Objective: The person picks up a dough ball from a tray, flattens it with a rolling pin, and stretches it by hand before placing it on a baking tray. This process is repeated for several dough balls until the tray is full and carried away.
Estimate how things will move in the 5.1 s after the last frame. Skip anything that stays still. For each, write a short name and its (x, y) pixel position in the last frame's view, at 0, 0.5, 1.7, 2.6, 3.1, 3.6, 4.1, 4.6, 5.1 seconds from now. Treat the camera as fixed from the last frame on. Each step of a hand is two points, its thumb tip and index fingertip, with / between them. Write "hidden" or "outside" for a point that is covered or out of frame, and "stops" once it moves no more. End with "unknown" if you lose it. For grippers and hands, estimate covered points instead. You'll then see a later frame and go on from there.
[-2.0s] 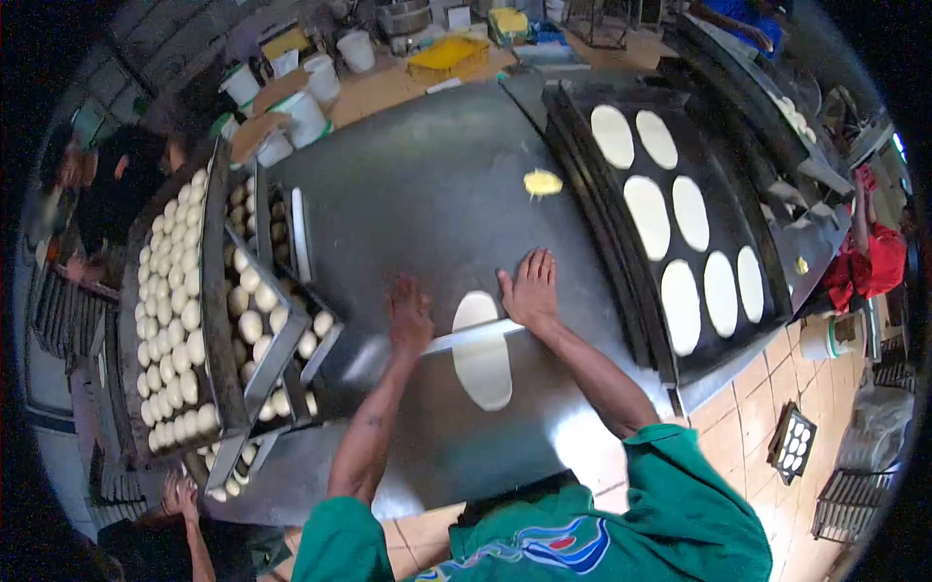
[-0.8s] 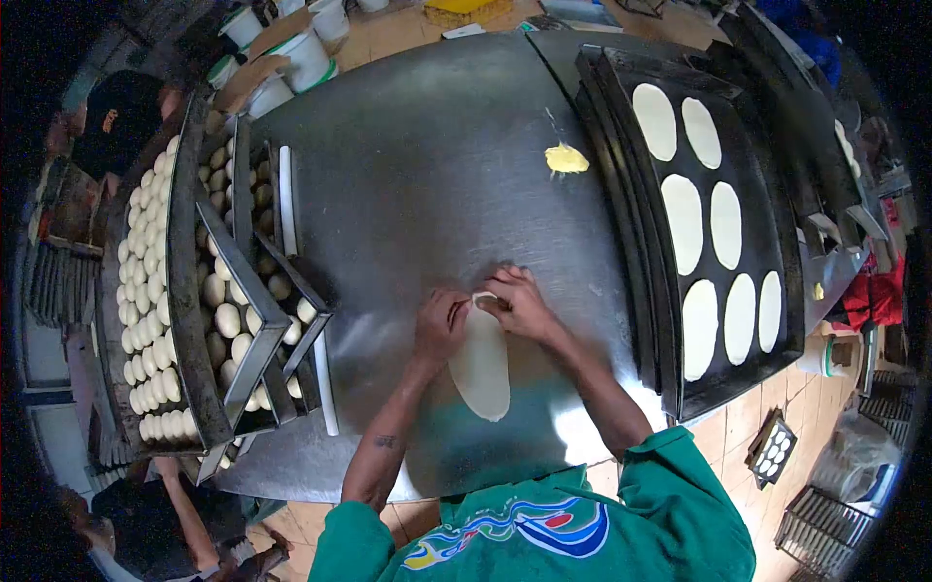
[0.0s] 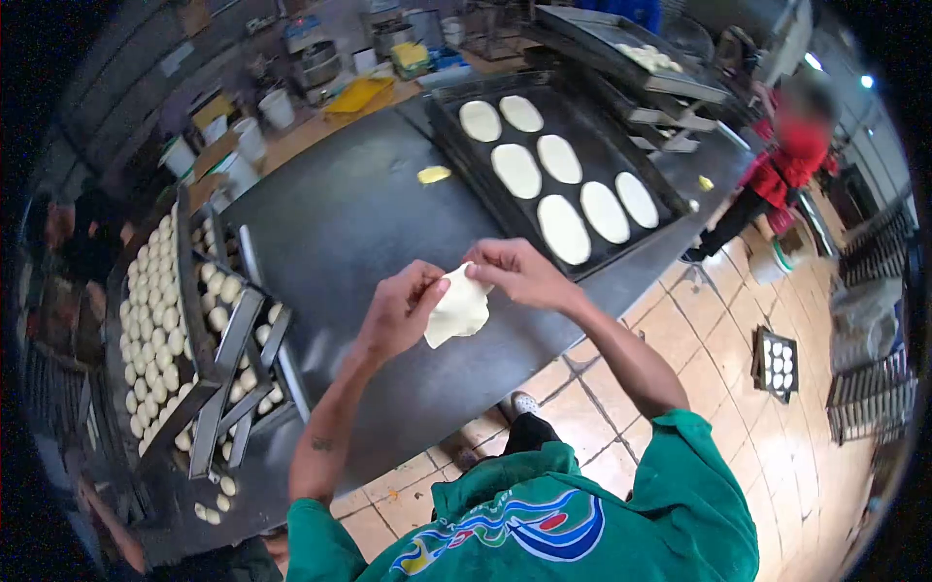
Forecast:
white rolling pin: (293, 383) (293, 383) (293, 383) (301, 412) (308, 401) (431, 355) (428, 344) (398, 324) (396, 304)
piece of pale dough: (457, 306) (618, 142) (593, 154) stops
piece of pale dough: hidden hidden hidden (178, 369) (158, 363) (403, 301) (413, 325) (411, 312) (411, 312)
left hand: (443, 281)/(441, 280) (621, 122)/(614, 123) (541, 142)/(538, 141) (311, 445)/(303, 443) (324, 446)/(311, 441) (409, 373)/(394, 359) (390, 314)/(369, 320) (376, 344)/(370, 337) (352, 289)/(340, 277)
right hand: (469, 270)/(472, 274) (629, 121)/(627, 123) (590, 126)/(590, 131) (172, 384)/(157, 388) (146, 382)/(140, 374) (390, 304)/(379, 289) (401, 312)/(408, 255) (425, 308)/(425, 293) (403, 253)/(413, 234)

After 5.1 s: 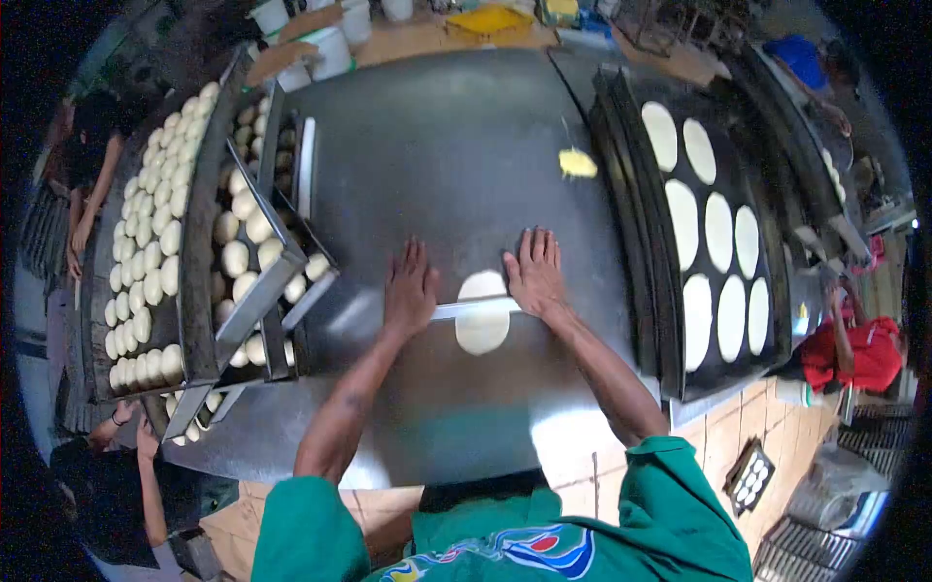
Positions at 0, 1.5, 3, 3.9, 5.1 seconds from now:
white rolling pin: (475, 307) (429, 373) (325, 338) stops
piece of pale dough: (482, 311) (482, 311) (493, 349) (791, 187) (731, 175)
left hand: (429, 268)/(417, 244) (458, 438)/(441, 402) (503, 316)/(496, 310) (807, 176)/(798, 169) (739, 144)/(729, 143)
right hand: (513, 256)/(532, 232) (493, 429)/(499, 406) (534, 313)/(528, 310) (807, 172)/(804, 172) (786, 192)/(776, 194)

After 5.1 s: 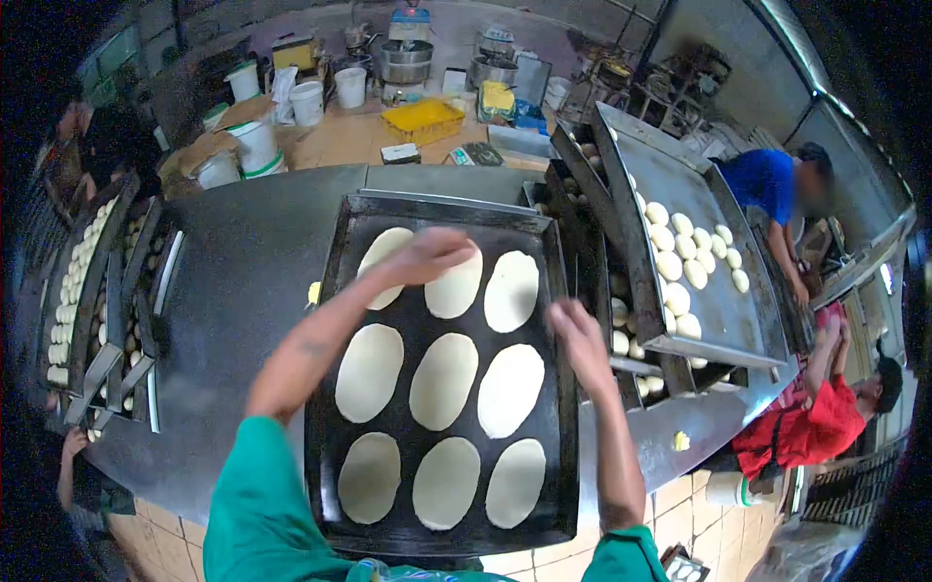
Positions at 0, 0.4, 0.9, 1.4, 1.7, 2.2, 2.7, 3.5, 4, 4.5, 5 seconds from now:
black baking tray: (444, 378) (444, 378) (433, 392) (442, 382) (422, 375) (131, 400) outside outside outside outside hidden
piece of pale dough: (510, 390) (510, 390) (510, 390) (493, 404) (490, 408) hidden outside outside outside outside hidden
piece of pale dough: (511, 291) (511, 291) (511, 291) (495, 304) (497, 259) hidden hidden outside outside outside hidden
left hand: (467, 255)/(464, 256) (256, 410)/(271, 427) (306, 447)/(306, 413) (329, 320)/(338, 295) (266, 341)/(258, 289) unknown
right hand: (556, 310)/(553, 313) (585, 565)/(582, 557) (378, 539)/(410, 529) (393, 544)/(417, 529) (394, 555)/(418, 539) outside outside outside unknown

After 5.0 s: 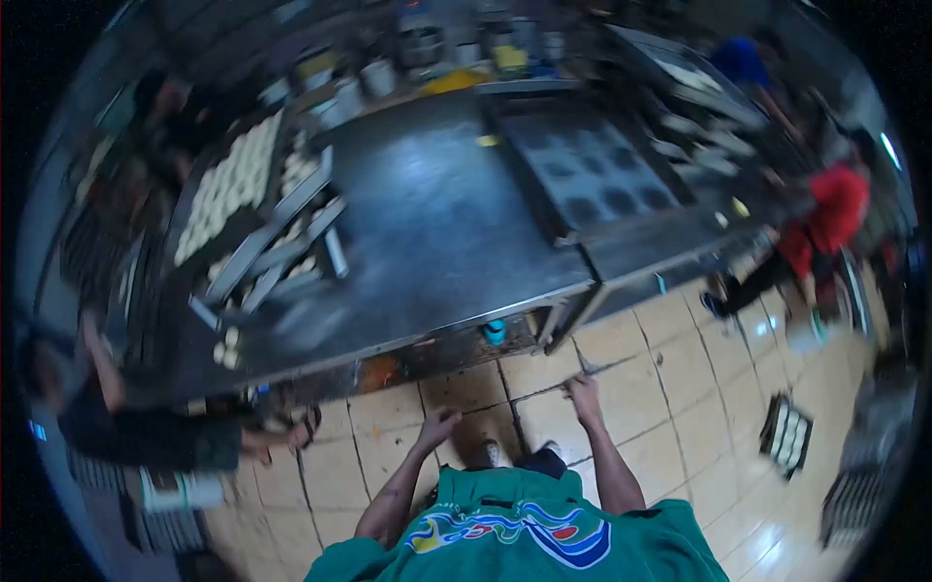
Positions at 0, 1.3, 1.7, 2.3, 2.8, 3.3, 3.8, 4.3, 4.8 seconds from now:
white rolling pin: (336, 253) (335, 248) (338, 250) (336, 253) (341, 261) (356, 281) (345, 289) (351, 293) (445, 265)
piece of pale dough: hidden hidden hidden hidden hidden hidden (246, 196) (222, 160) (452, 217)
left hand: (458, 417)/(458, 414) (344, 257)/(328, 266) (347, 272)/(334, 277) (347, 273)/(332, 275) (348, 287)/(335, 287) (345, 314)/(334, 308) (334, 320)/(327, 316) (335, 324)/(329, 317) (421, 279)/(416, 266)
right hand: (569, 383)/(564, 385) (511, 173)/(524, 150) (480, 179)/(497, 160) (450, 329)/(434, 312) (423, 297)/(427, 265) (405, 177)/(414, 182) (247, 203)/(236, 195) (220, 165)/(221, 153) (449, 221)/(449, 201)

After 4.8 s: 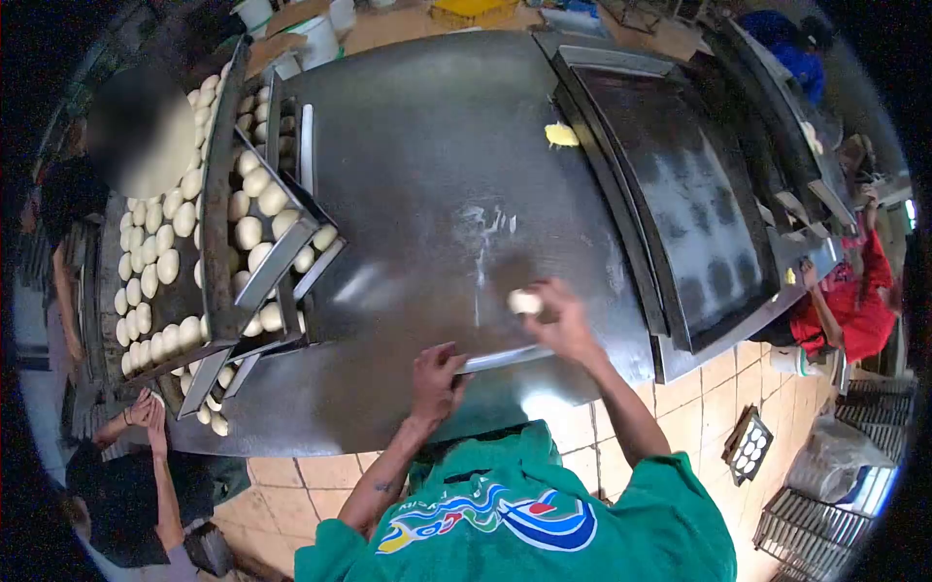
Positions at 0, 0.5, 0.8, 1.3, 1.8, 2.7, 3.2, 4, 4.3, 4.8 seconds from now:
white rolling pin: (502, 358) (514, 355) (514, 355) (483, 310) (483, 314) (467, 271) (478, 359) (324, 326) stops
piece of pale dough: (524, 303) (492, 310) (490, 302) (490, 302) (490, 302) (490, 302) (490, 302) (488, 308) (490, 310) (581, 390)
left hand: (471, 379)/(464, 360) (486, 310)/(459, 305) (476, 341)/(457, 323) (444, 302)/(426, 280) (447, 312)/(437, 283) (432, 232)/(419, 214) (469, 409)/(445, 373) (477, 260)/(470, 240) (482, 253)/(475, 249) (589, 373)/(579, 363)
right hand: (524, 317)/(527, 286) (494, 309)/(527, 240) (537, 338)/(541, 290) (511, 283)/(516, 258) (515, 286)/(536, 261) (528, 225)/(548, 211) (535, 377)/(535, 356) (499, 259)/(497, 237) (497, 257)/(493, 247) (622, 370)/(616, 360)

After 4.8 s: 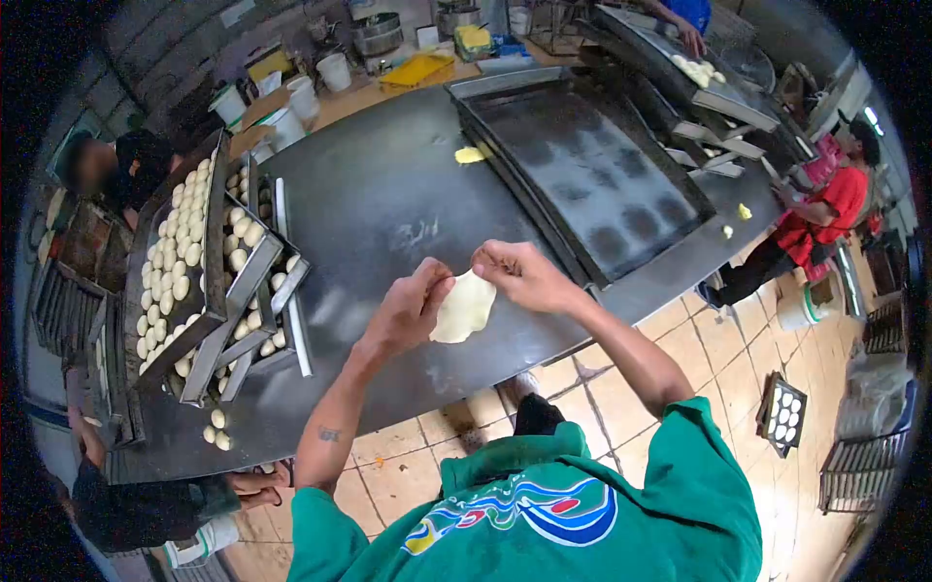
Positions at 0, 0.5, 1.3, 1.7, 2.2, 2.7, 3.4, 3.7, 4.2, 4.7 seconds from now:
white rolling pin: (299, 335) (299, 335) (299, 335) (299, 335) (302, 342) (315, 357) (443, 313) (440, 314) (432, 309) (406, 259)
piece of pale dough: (462, 307) (643, 211) (595, 242) (596, 231) stops
piece of pale dough: hidden hidden hidden hidden hidden (186, 280) (428, 298) (427, 302) (424, 293) (424, 293)
left hand: (450, 281)/(444, 277) (640, 188)/(629, 178) (576, 201)/(570, 197) (463, 270)/(449, 268) (315, 377)/(298, 377) (325, 403)/(310, 397) (423, 322)/(408, 316) (411, 285)/(392, 291) (406, 329)/(396, 316) (364, 235)/(353, 224)
right hand: (478, 271)/(479, 271) (649, 184)/(644, 186) (587, 198)/(582, 194) (581, 189)/(587, 186) (179, 276)/(173, 273) (169, 303)/(175, 285) (424, 303)/(407, 277) (419, 281)/(432, 228) (469, 306)/(463, 289) (423, 208)/(432, 193)

